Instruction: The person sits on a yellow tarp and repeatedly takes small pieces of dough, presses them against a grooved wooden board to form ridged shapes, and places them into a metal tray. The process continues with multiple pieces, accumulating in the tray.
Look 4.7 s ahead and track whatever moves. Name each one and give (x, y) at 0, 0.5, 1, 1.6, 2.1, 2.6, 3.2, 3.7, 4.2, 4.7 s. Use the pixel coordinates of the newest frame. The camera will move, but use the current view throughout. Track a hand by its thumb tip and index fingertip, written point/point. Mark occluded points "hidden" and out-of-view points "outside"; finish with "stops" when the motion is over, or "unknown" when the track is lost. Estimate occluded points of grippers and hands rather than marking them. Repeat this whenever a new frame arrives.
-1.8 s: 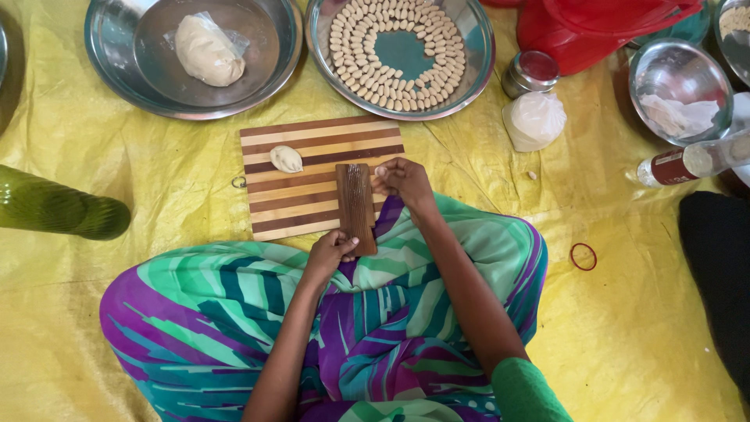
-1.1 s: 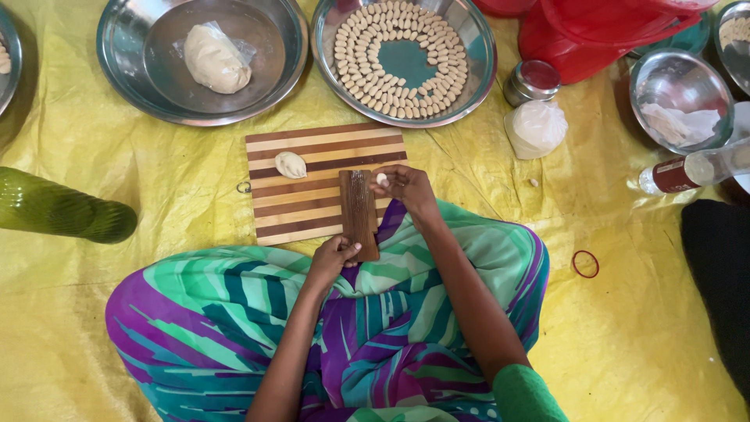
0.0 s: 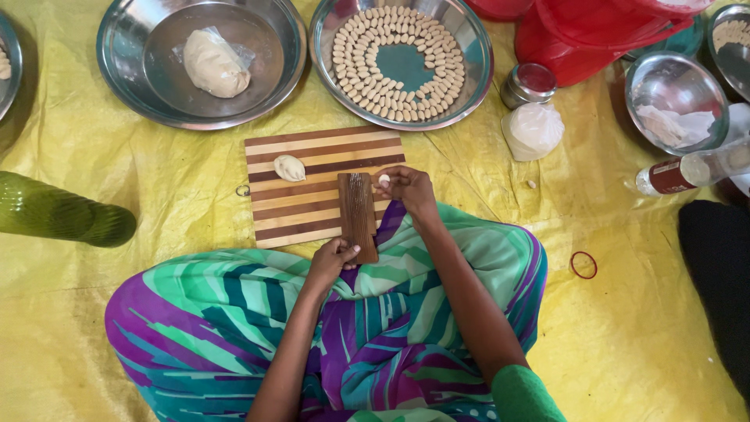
tiny dough piece: (384, 179) (382, 179) (379, 180) (384, 180) (388, 182) (358, 204) (357, 198) (357, 182) (353, 178) hidden
right hand: (383, 183)/(381, 176) (386, 184)/(380, 174) (387, 183)/(378, 174) (385, 181)/(384, 177) (385, 184)/(384, 179) (353, 211)/(358, 202) (357, 198)/(369, 183) (366, 172)/(363, 171) (353, 178)/(358, 174) (415, 87)/(408, 81)

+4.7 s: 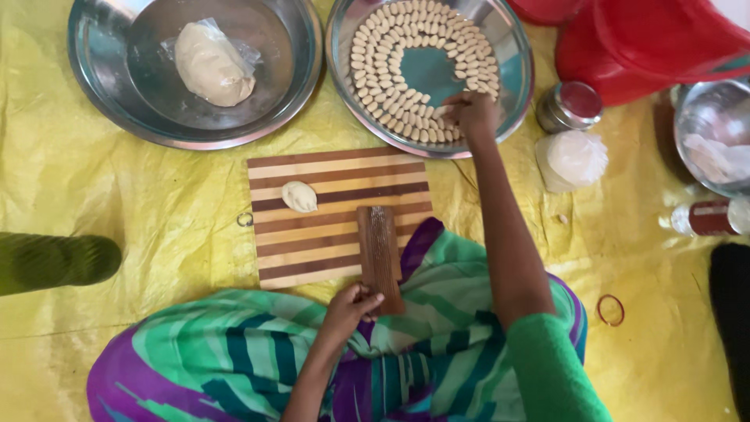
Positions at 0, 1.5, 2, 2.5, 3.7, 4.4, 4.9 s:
small lump of dough: (299, 196) (299, 196) (306, 198) (298, 206) (298, 218) (301, 208) (295, 204)
right hand: (454, 111)/(446, 104) (453, 97)/(440, 94) (317, 210)/(323, 199) (318, 218)/(312, 212) (322, 235)/(314, 227) (317, 212)/(328, 207) (319, 224)/(315, 218)

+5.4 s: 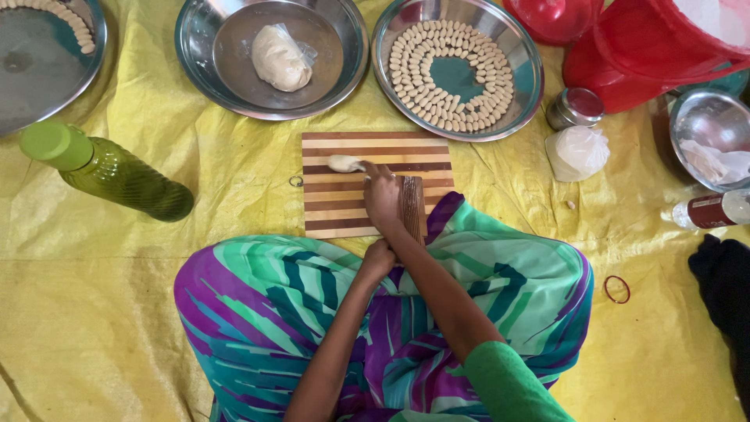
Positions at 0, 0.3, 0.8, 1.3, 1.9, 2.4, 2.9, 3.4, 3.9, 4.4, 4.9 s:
small lump of dough: (343, 163) (340, 167) (341, 168) (340, 168) (342, 170) (342, 169) (347, 179) stops
tiny dough piece: hidden hidden hidden hidden hidden hidden hidden (391, 178) (429, 173) stops
left hand: (397, 251)/(402, 247) (396, 252)/(401, 254) (393, 251)/(398, 252) (395, 251)/(400, 252) (395, 251)/(401, 253) (396, 252)/(401, 252) (395, 251)/(400, 255) (407, 243)/(401, 247) (407, 237)/(402, 242) stops
right hand: (369, 179)/(362, 163) (365, 185)/(361, 180) (362, 188)/(354, 176) (359, 191)/(351, 179) (356, 195)/(350, 187) (359, 194)/(353, 185) (356, 199)/(362, 191) (390, 181)/(390, 177) (428, 175)/(428, 168) stops

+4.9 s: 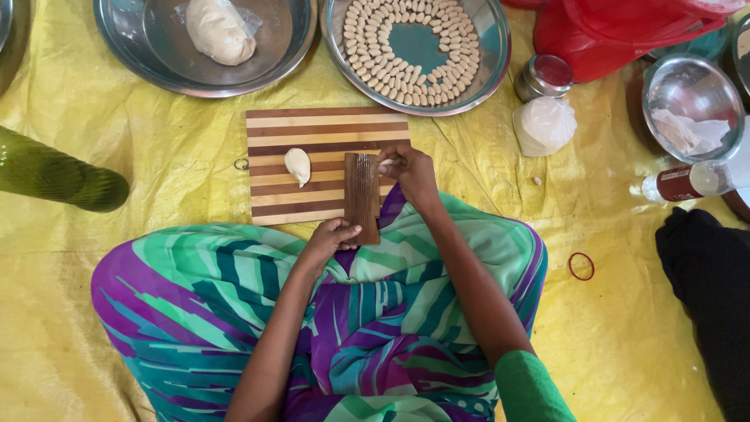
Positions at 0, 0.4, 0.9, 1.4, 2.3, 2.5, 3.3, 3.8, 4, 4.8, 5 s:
tiny dough piece: (387, 163) (382, 163) (379, 165) (380, 164) (381, 167) (377, 170) (363, 188) (361, 172) (362, 172) (356, 165) (359, 148)
right hand: (381, 166)/(379, 158) (381, 162)/(378, 159) (378, 167)/(380, 160) (381, 162)/(377, 159) (379, 171)/(377, 164) (375, 175)/(377, 168) (360, 193)/(369, 179) (364, 163)/(371, 155) (368, 160)/(370, 157) (362, 162)/(361, 158) (362, 150)/(362, 144)

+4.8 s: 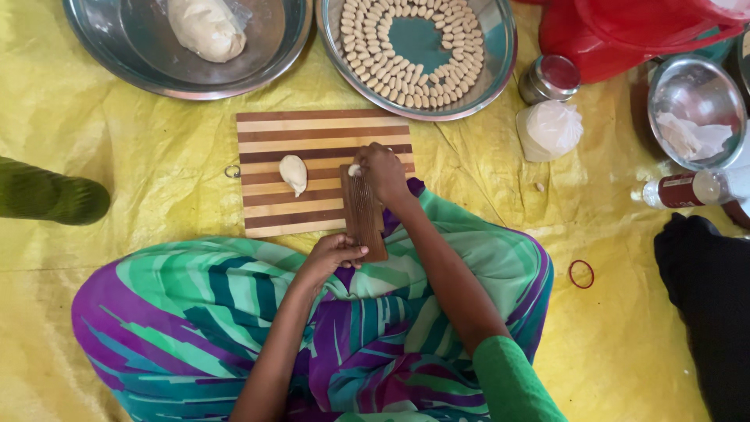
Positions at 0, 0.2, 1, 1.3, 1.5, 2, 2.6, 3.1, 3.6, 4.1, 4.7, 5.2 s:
grooved wooden board: (363, 213) (363, 211) (372, 201) (372, 202) (372, 201) (371, 203) (372, 207) (371, 207) (374, 206) (371, 208) (368, 204) (374, 210)
small lump of dough: (293, 173) (293, 173) (293, 173) (293, 173) (293, 173) (293, 173) (280, 159) (278, 162) (284, 162) (280, 177) (280, 170) (286, 177)
tiny dough piece: (354, 170) (358, 152) (437, 54) (432, 62) (433, 63) hidden hidden hidden hidden hidden hidden hidden
right hand: (360, 168)/(359, 163) (360, 154)/(361, 148) (438, 45)/(438, 44) (435, 56)/(434, 53) (437, 54)/(433, 54) (419, 40)/(422, 38) (285, 175)/(298, 167) (294, 182)/(289, 171) (299, 179)/(304, 169) (295, 186)/(292, 183) (311, 193)/(294, 166) (320, 194)/(319, 184)

